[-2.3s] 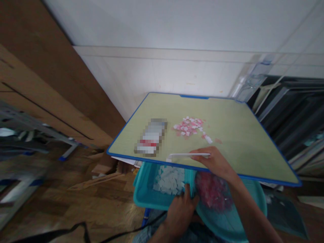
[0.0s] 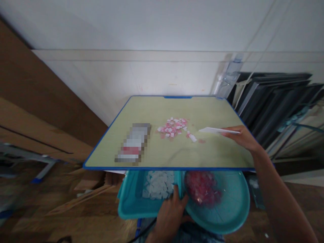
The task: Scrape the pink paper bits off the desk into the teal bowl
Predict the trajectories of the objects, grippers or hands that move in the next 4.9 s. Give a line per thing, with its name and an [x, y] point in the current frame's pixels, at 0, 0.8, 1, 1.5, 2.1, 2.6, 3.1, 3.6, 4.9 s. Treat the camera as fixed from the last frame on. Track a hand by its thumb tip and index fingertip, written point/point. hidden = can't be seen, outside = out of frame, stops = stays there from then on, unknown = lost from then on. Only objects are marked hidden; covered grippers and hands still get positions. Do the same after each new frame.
white plastic scraper card: [219, 131] [225, 138] [218, 136] [212, 147] [222, 158] [225, 145] [218, 141] [226, 139] [184, 150]
pink paper bit: [201, 141] [201, 141] [201, 141] [209, 160] hidden hidden hidden hidden hidden
white paper bit: [194, 140] [194, 140] [194, 140] [194, 140] [194, 140] [194, 140] [194, 140] [206, 139] [163, 161]
right hand: [223, 133]/[219, 133] [231, 141]/[225, 138] [225, 139]/[224, 142] [217, 147]/[215, 146] [227, 161]/[230, 164] [230, 150]/[222, 147] [221, 144]/[214, 142] [229, 144]/[224, 144] [187, 152]/[186, 155]

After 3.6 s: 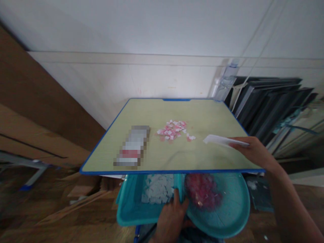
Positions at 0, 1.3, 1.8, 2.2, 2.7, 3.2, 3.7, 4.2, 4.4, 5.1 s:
white plastic scraper card: [226, 141] [185, 153] [180, 160] [195, 154] [226, 140] [218, 142] [200, 145] [219, 154] [222, 157] [227, 165]
white paper bit: [206, 141] [163, 164] [160, 172] hidden hidden hidden hidden hidden hidden hidden
right hand: [228, 146]/[224, 146] [188, 155]/[187, 157] [185, 162]/[182, 163] [197, 157]/[192, 156] [228, 144]/[227, 143] [221, 146]/[218, 145] [203, 148]/[199, 145] [223, 155]/[218, 154] [226, 160]/[221, 159] [232, 167]/[225, 167]

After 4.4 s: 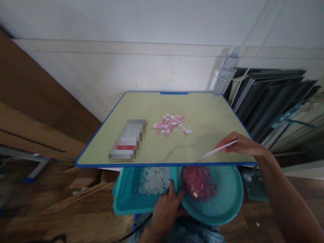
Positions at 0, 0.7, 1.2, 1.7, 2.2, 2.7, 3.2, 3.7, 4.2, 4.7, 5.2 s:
white plastic scraper card: [218, 150] [222, 158] [223, 160] [220, 137] [207, 131] [214, 136] [214, 136] [217, 130] [224, 144] [174, 154] [165, 151]
white paper bit: [189, 132] [189, 132] [189, 132] [189, 132] [189, 131] [192, 141] [193, 134] [199, 135] [203, 147] [157, 159] [150, 162]
pink paper bit: hidden [185, 133] [185, 133] [185, 133] [185, 133] [189, 145] [188, 143] stops
right hand: [221, 153]/[217, 153] [226, 160]/[220, 160] [229, 164]/[221, 161] [223, 141]/[217, 137] [211, 135]/[206, 134] [217, 139]/[216, 141] [217, 137]/[215, 139] [220, 132]/[218, 133] [228, 148]/[225, 148] [176, 156]/[170, 156] [167, 154]/[163, 154]

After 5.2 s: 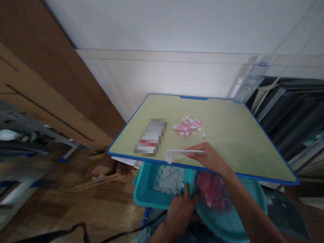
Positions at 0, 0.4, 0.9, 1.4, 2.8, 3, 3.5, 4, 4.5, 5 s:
white plastic scraper card: [185, 151] [185, 157] [220, 140] [232, 135] [224, 115] [218, 113] [235, 141] [221, 130] [235, 136] [227, 132]
right hand: [187, 154]/[182, 154] [187, 160]/[181, 158] [221, 144]/[218, 142] [234, 138]/[232, 139] [228, 118]/[229, 122] [218, 114]/[217, 116] [241, 144]/[234, 141] [223, 131]/[218, 130] [238, 140]/[230, 137] [228, 134]/[223, 133]

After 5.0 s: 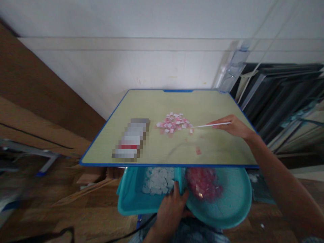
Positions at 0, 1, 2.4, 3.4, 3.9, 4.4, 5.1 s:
white plastic scraper card: [212, 125] [226, 129] [221, 120] [228, 138] [219, 129] [212, 128] [202, 126]
right hand: [213, 127]/[209, 126] [229, 132]/[225, 130] [224, 124]/[224, 126] [231, 142]/[238, 146] [223, 132]/[230, 136] unknown

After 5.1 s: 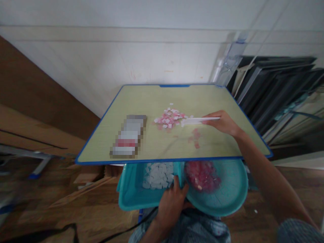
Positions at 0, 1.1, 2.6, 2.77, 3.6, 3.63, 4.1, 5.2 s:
white plastic scraper card: [200, 120] [192, 138] [232, 160] [235, 165] [239, 168] [240, 162] [223, 128] [211, 108]
right hand: [204, 123]/[202, 122] [203, 137]/[194, 137] [248, 169]/[233, 161] [251, 175]/[235, 166] [250, 170]/[238, 165] [246, 165]/[238, 160] [226, 130]/[228, 124] [214, 107]/[216, 104]

